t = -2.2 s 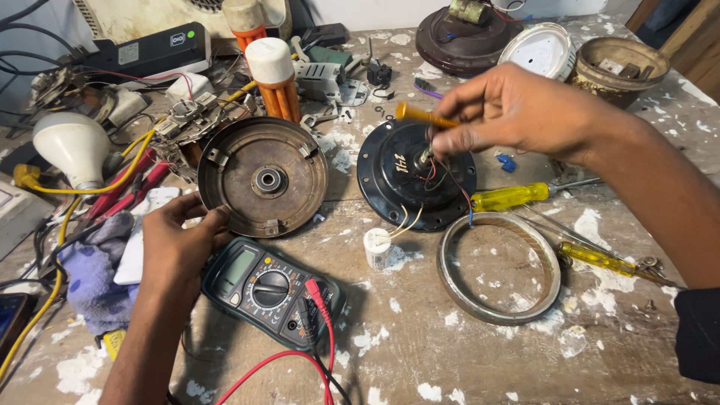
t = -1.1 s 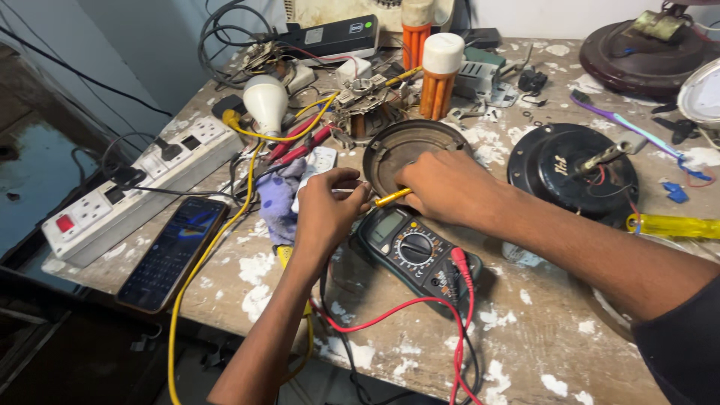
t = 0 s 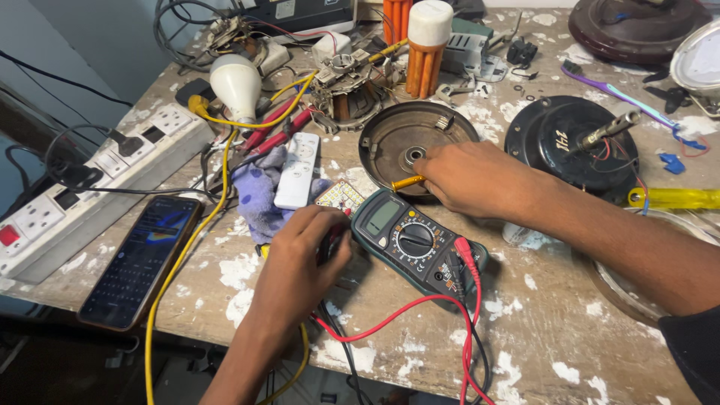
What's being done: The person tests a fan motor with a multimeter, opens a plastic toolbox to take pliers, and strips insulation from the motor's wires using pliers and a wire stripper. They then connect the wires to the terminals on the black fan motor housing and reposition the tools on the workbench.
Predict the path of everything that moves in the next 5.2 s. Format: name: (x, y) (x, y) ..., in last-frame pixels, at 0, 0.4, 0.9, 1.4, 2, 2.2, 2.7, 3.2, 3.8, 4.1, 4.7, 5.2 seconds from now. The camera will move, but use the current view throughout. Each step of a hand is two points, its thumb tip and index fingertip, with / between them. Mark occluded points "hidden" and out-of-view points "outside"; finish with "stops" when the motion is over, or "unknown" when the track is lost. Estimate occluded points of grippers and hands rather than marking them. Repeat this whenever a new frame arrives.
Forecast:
left hand: (348, 238)/(344, 220) (214, 273)/(185, 239) (170, 295)/(126, 266) (166, 296)/(125, 266) (165, 290)/(111, 258) (166, 290)/(106, 256) (168, 291)/(116, 252) (167, 291)/(112, 253) (161, 292)/(100, 267) (146, 317)/(92, 309) (144, 322)/(103, 302) (140, 327)/(97, 312)

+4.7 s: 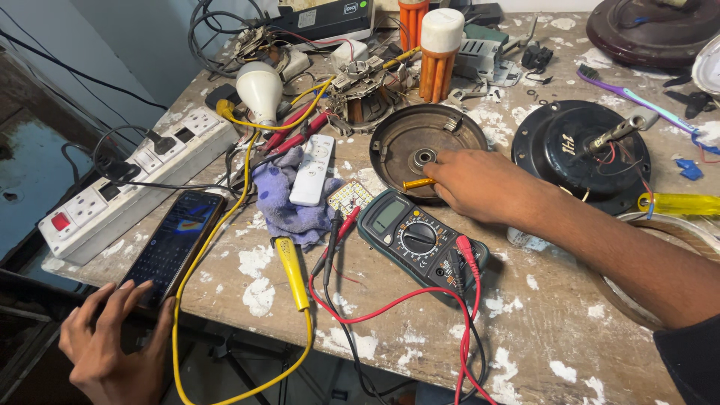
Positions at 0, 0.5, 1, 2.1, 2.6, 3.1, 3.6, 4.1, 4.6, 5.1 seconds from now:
orange tester screwdriver: (423, 182) (423, 182) (423, 182) (444, 164) (546, 90) (639, 108) (663, 124) (719, 124) outside outside
thin motor lead wires: (638, 170) (638, 170) (638, 170) (638, 170) (634, 170) (630, 170) (659, 159) (676, 144) (689, 130) (651, 151)
left hand: (167, 307)/(132, 287) (163, 312)/(127, 296) (160, 313)/(110, 302) (400, 212)/(393, 168) (445, 200)/(432, 166) (606, 176)/(605, 142) (630, 167)/(615, 159) (650, 157)/(621, 145) (666, 140)/(669, 129) (647, 111)/(620, 120)
right hand: (440, 186)/(433, 174) (439, 186)/(431, 175) (441, 186)/(432, 174) (453, 171)/(450, 151) (565, 114)/(566, 87) (619, 139)/(621, 117) (640, 154)/(632, 146) (701, 163)/(666, 146) outside/(710, 129) (652, 200)/(649, 156)

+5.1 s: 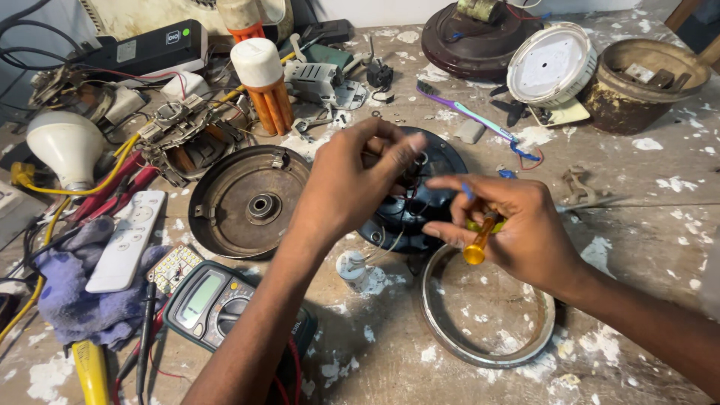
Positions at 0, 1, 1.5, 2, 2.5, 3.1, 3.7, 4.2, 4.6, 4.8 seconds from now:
orange tester screwdriver: (484, 233) (504, 212) (560, 192) (537, 196) (581, 223) stops
thin motor lead wires: (433, 186) (456, 176) (468, 192) (475, 200) (477, 202) (484, 206) (467, 221) stops
left hand: (417, 149)/(406, 154) (438, 197)/(439, 184) (441, 200)/(441, 186) (448, 230)/(444, 218) (444, 229)/(447, 221) (448, 225)/(449, 216) (411, 147)/(399, 148) (510, 193)/(505, 175) outside outside
right hand: (441, 236)/(434, 190) (464, 195)/(465, 178) (514, 176)/(519, 163) (550, 210)/(547, 196) (595, 269)/(605, 261) (588, 222)/(596, 210) (578, 170)/(575, 157) (674, 227)/(687, 206) outside outside

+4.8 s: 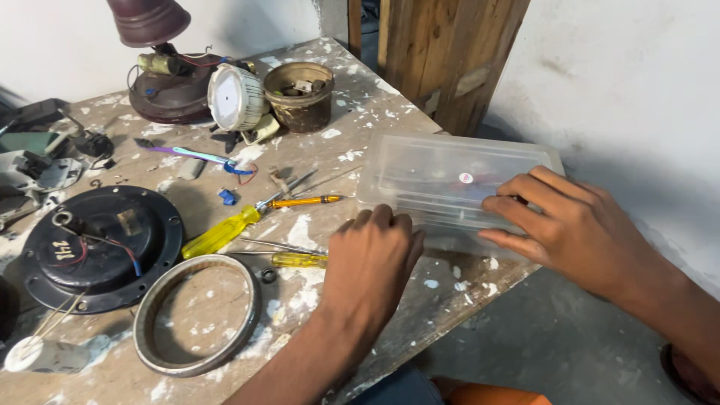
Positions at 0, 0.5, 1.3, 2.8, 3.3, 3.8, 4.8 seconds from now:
clear plastic toolbox: (456, 191) (451, 195) (456, 193) (442, 192) (439, 191) (442, 192) (461, 190)
left hand: (415, 240)/(400, 234) (424, 288)/(434, 231) (416, 228)/(378, 189) (507, 249)/(508, 218) (496, 245)/(506, 211) (503, 246)/(519, 214) (484, 166)/(473, 92)
right hand: (491, 241)/(492, 208) (489, 243)/(489, 211) (551, 243)/(530, 217) (542, 259)/(556, 156) (518, 256)/(549, 156) (513, 257)/(549, 150) (584, 254)/(569, 137)

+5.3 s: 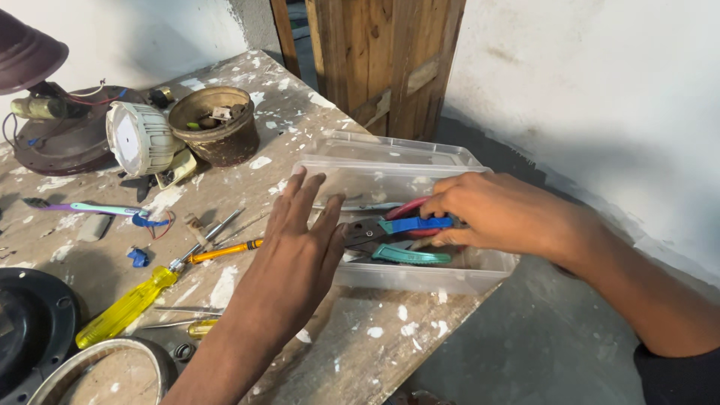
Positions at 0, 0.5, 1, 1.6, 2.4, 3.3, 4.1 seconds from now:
wire stripper with blue and green handles: (388, 236) (396, 191) (331, 175) (252, 191) (188, 250) outside outside
red-handled pliers: (405, 211) (405, 211) (405, 211) (380, 222) (269, 191) (174, 283) (226, 278)
left hand: (343, 235)/(337, 196) (340, 220)/(326, 180) (348, 161)/(383, 152) (274, 163)/(289, 195) (179, 264)/(207, 241) outside outside
right hand: (428, 244)/(417, 209) (452, 174)/(435, 160) (391, 192)/(382, 204) (415, 232)/(404, 205) (269, 230)/(258, 214) (183, 306)/(189, 279) (235, 290)/(234, 260)

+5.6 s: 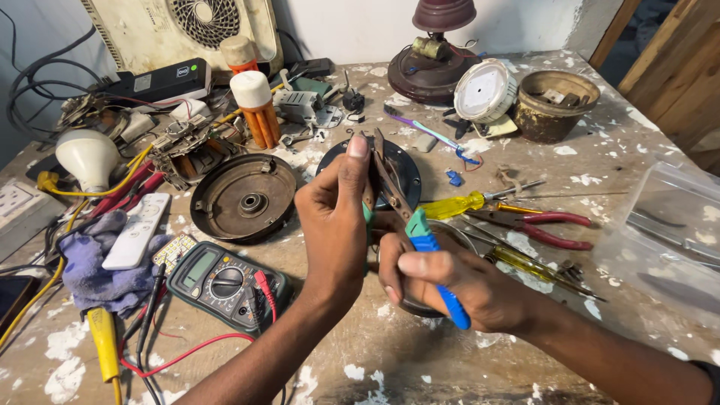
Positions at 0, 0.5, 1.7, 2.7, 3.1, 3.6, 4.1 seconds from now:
wire stripper with blue and green handles: (394, 214) (464, 130) (421, 191) stops
left hand: (353, 147)/(381, 185) (372, 189)/(394, 163) (363, 190)/(366, 184) (365, 185)/(371, 177) stops
right hand: (411, 265)/(406, 297) (456, 154)/(471, 144) (433, 222)/(429, 161) (431, 220)/(431, 163) (433, 218)/(435, 159) (432, 219)/(432, 165) (431, 219)/(433, 166)

